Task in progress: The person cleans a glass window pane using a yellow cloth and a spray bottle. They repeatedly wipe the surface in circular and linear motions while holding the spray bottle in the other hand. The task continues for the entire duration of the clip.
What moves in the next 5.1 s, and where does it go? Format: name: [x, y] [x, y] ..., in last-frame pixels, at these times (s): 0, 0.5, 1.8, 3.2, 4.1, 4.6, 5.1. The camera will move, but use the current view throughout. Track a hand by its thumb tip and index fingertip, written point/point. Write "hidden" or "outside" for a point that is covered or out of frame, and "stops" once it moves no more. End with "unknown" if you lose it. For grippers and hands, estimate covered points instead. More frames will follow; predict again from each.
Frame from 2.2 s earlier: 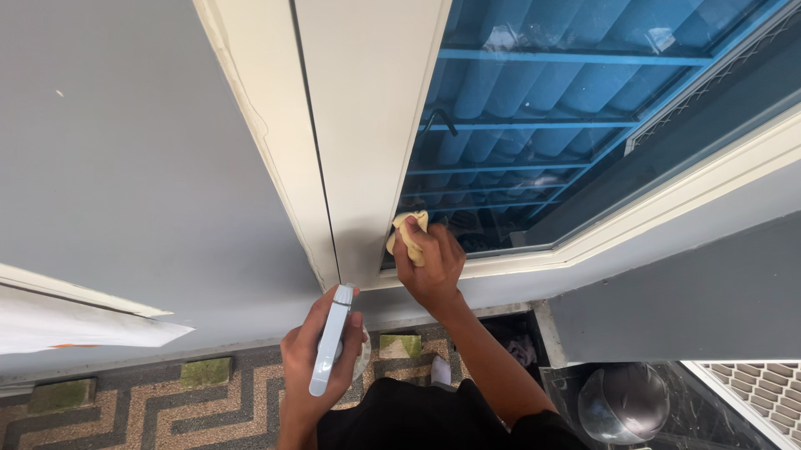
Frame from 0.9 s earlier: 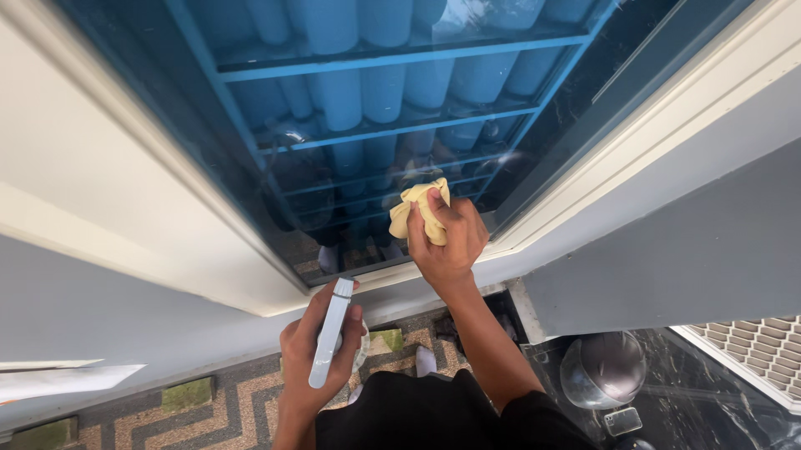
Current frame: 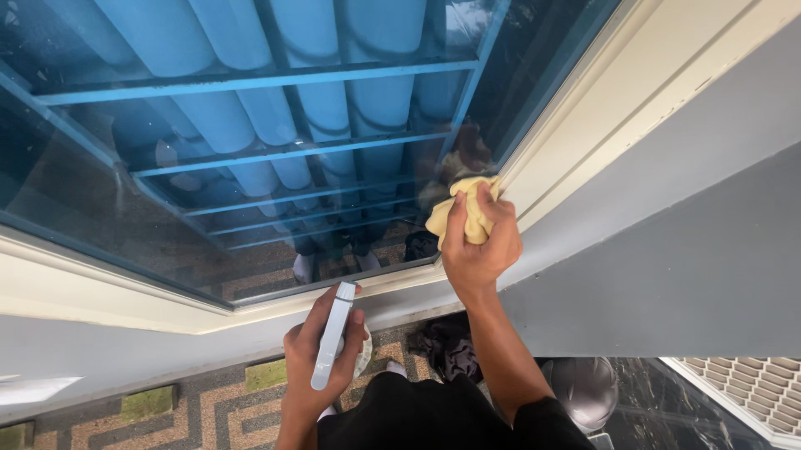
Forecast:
yellow cloth: [466, 209] [445, 215] [340, 201] [469, 225] [237, 225] [94, 239] [222, 235]
spray bottle with white trigger head: [337, 336] [326, 340] [222, 367] [348, 346] [146, 402] [75, 425] [139, 400]
left hand: [359, 312]/[353, 284] [349, 315]/[341, 287] [253, 340]/[251, 311] [369, 323]/[362, 294] [182, 368]/[171, 334] [116, 386]/[102, 352] [177, 369]/[169, 335]
right hand: [460, 194]/[481, 191] [441, 201]/[459, 201] [336, 188]/[349, 186] [465, 213]/[481, 211] [221, 210]/[235, 209] [82, 230]/[73, 227] [221, 224]/[223, 221]

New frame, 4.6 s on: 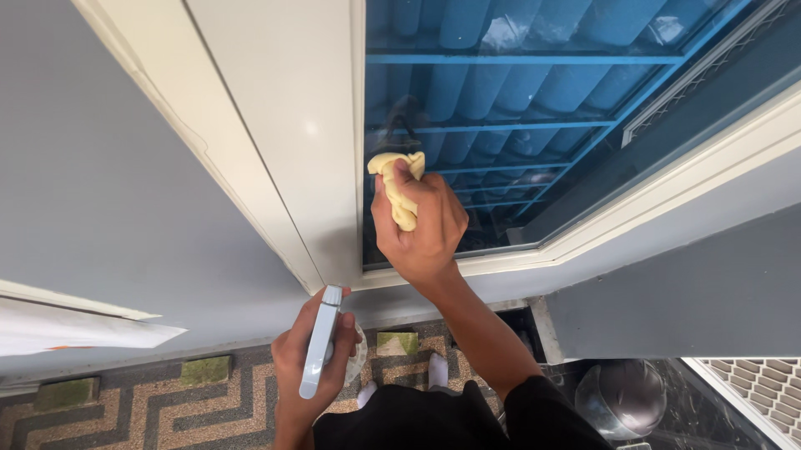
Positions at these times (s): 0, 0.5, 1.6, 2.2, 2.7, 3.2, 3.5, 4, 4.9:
yellow cloth: [397, 184] [486, 192] [619, 207] [548, 193] [420, 193] [409, 201] [491, 200] [591, 204] [652, 187]
spray bottle with white trigger head: [324, 342] [373, 328] [484, 309] [420, 321] [345, 329] [329, 334] [362, 327] [432, 319] [484, 307]
left hand: [349, 316]/[342, 286] [399, 307]/[395, 278] [507, 289]/[500, 263] [444, 296]/[438, 268] [370, 303]/[363, 275] [354, 308]/[351, 281] [387, 305]/[383, 275] [455, 299]/[449, 269] [504, 288]/[499, 262]
right hand: [378, 177]/[397, 171] [475, 184]/[503, 179] [618, 195]/[640, 194] [533, 180]/[561, 179] [402, 186]/[423, 179] [399, 196]/[417, 184] [480, 186]/[510, 183] [583, 190]/[617, 187] [646, 172]/[671, 172]

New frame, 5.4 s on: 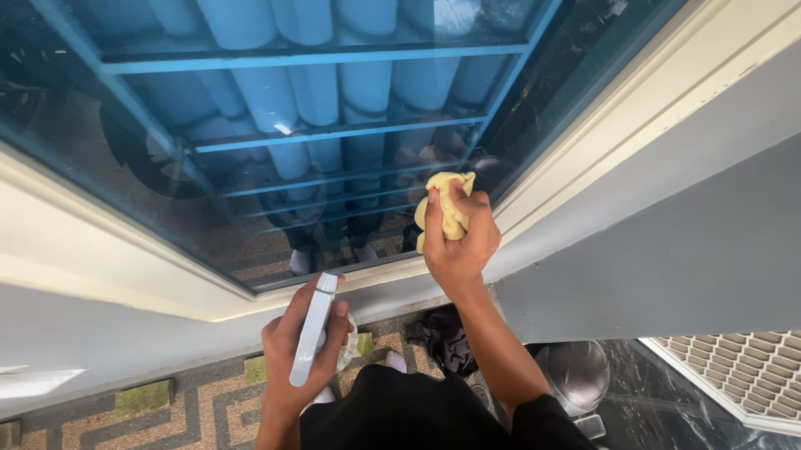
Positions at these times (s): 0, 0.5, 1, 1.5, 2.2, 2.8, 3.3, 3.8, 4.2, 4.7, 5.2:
yellow cloth: [444, 205] [309, 229] [203, 207] [244, 231] [397, 197] [485, 207] [489, 189] [451, 209] [389, 212] [252, 236] [204, 200]
spray bottle with white trigger head: [317, 330] [215, 364] [156, 379] [184, 361] [269, 348] [354, 314] [371, 310] [348, 317] [276, 338] [170, 373] [146, 382]
left hand: [342, 303]/[337, 276] [250, 331]/[241, 300] [192, 343]/[182, 312] [220, 329]/[217, 301] [299, 319]/[296, 291] [380, 289]/[372, 263] [393, 286]/[384, 260] [373, 291]/[365, 265] [306, 309]/[300, 279] [205, 338]/[195, 306] [185, 344]/[174, 311]
right hand: [434, 192]/[451, 193] [290, 231]/[312, 216] [194, 206]/[192, 189] [254, 234]/[241, 218] [398, 189]/[415, 176] [484, 200]/[500, 198] [486, 178]/[508, 171] [443, 205]/[461, 201] [377, 208]/[396, 201] [244, 238]/[252, 226] [195, 195]/[191, 176]

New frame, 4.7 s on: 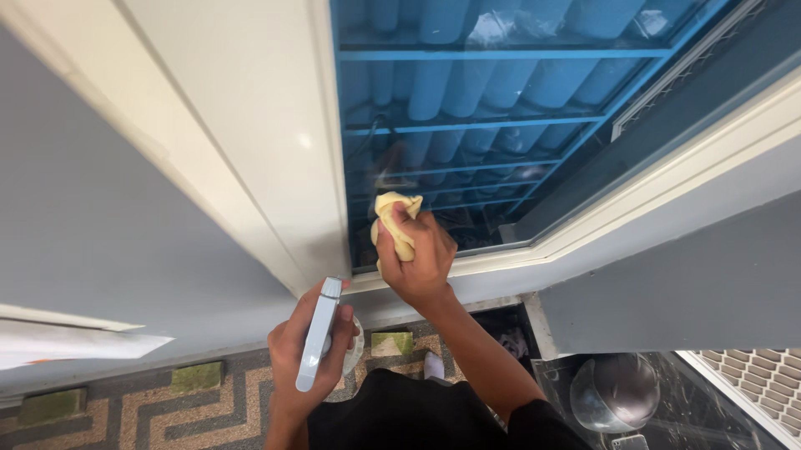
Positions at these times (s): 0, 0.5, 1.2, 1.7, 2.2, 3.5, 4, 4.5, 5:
yellow cloth: [396, 221] [385, 185] [447, 231] [570, 208] [643, 174] [543, 227] [599, 190] [512, 214] [487, 193]
spray bottle with white trigger head: [322, 335] [302, 340] [344, 336] [406, 317] [456, 300] [467, 301] [459, 307] [424, 315] [344, 334]
left hand: [348, 308]/[341, 279] [330, 311]/[323, 282] [372, 312]/[370, 285] [432, 294]/[429, 267] [479, 278]/[475, 253] [490, 280]/[483, 255] [480, 285]/[475, 258] [447, 292]/[442, 265] [370, 309]/[364, 279]
right hand: [385, 223]/[400, 212] [370, 181]/[386, 164] [443, 230]/[455, 222] [569, 204]/[591, 198] [638, 162]/[675, 154] [534, 222]/[552, 219] [593, 183]/[618, 178] [507, 211]/[525, 204] [476, 181]/[498, 178]

